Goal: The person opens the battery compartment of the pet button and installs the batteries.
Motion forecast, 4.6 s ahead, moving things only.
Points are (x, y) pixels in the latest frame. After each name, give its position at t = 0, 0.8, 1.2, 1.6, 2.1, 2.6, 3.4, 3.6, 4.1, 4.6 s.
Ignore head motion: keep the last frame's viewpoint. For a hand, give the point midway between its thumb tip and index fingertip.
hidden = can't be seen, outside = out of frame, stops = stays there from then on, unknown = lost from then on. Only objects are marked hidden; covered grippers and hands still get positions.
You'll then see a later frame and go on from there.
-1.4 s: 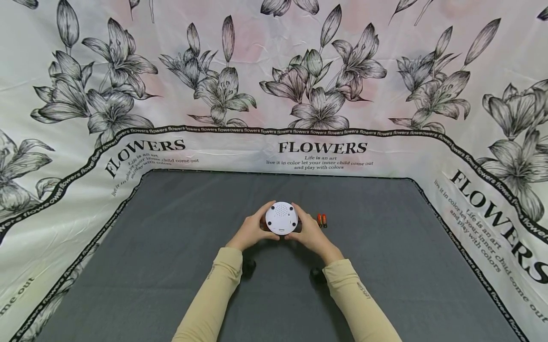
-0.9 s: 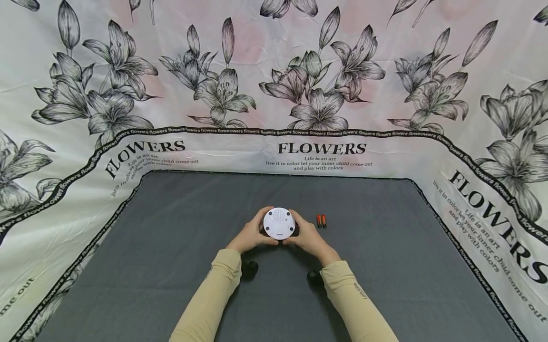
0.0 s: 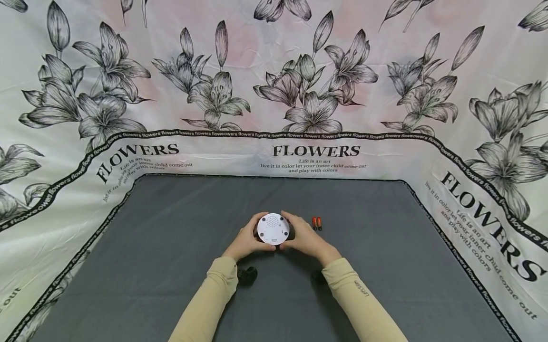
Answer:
white battery cover: (274, 234) hidden hidden hidden hidden (272, 235) (274, 236) (274, 236) (278, 233) (322, 217)
right hand: (284, 229) (278, 238) (278, 239) (280, 241) (279, 240) (276, 235) (280, 240) (280, 241) (285, 237) (325, 220)

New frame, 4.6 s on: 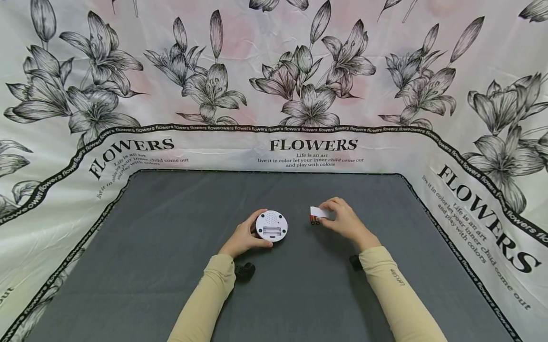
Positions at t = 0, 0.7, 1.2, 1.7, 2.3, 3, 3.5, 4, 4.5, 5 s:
white battery cover: (319, 212) (347, 221) stops
orange and black battery: (318, 220) (318, 220) (318, 220) (318, 220) (318, 220) (318, 220) (317, 218) (317, 218) (312, 212) (289, 216)
right hand: (323, 215) (351, 222) (350, 225) (350, 221) (326, 215) (321, 220) (320, 219) (324, 219) (318, 212) (296, 215)

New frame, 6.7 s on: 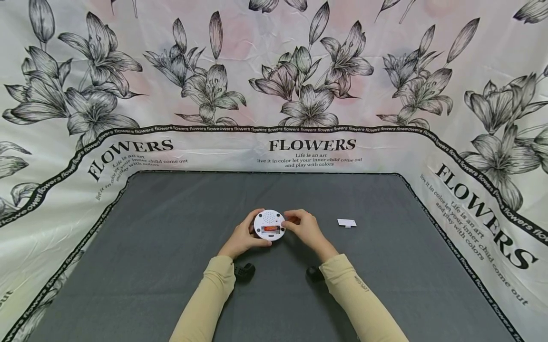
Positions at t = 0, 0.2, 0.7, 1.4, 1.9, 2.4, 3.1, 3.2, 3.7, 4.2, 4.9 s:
right hand: (286, 219) (286, 220) (285, 224) (283, 224) (281, 225) (281, 224) (295, 213) (299, 213) (310, 215) stops

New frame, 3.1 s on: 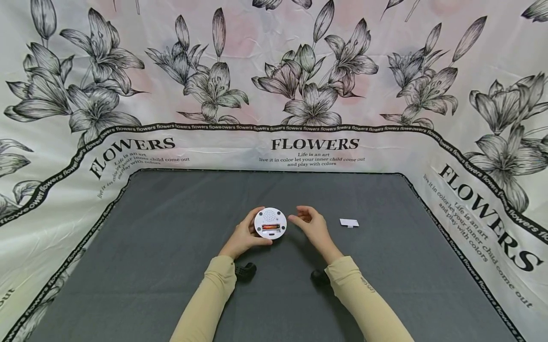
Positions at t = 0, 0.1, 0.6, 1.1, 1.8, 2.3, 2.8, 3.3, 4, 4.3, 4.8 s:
orange and black battery: (309, 214) (309, 214) (309, 214) (309, 215) (309, 216) (309, 216) (294, 213) (279, 211) (275, 213) (275, 212) (275, 218)
right hand: (297, 212) (301, 212) (312, 214) (312, 217) (313, 219) (314, 218) (298, 214) (284, 213) (279, 216) (278, 212) (278, 219)

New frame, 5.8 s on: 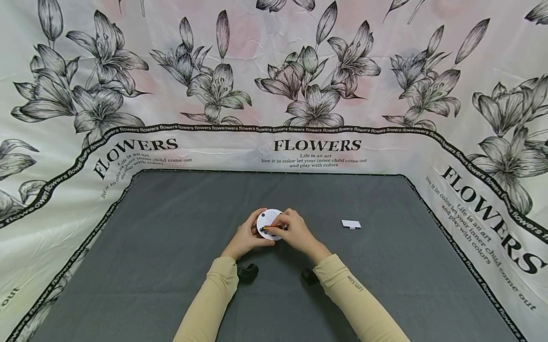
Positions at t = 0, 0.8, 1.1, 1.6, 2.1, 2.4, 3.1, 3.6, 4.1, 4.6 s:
right hand: (274, 230) (275, 228) (269, 230) (272, 233) (275, 234) (276, 233) (302, 218) (342, 214) (351, 221) (353, 223)

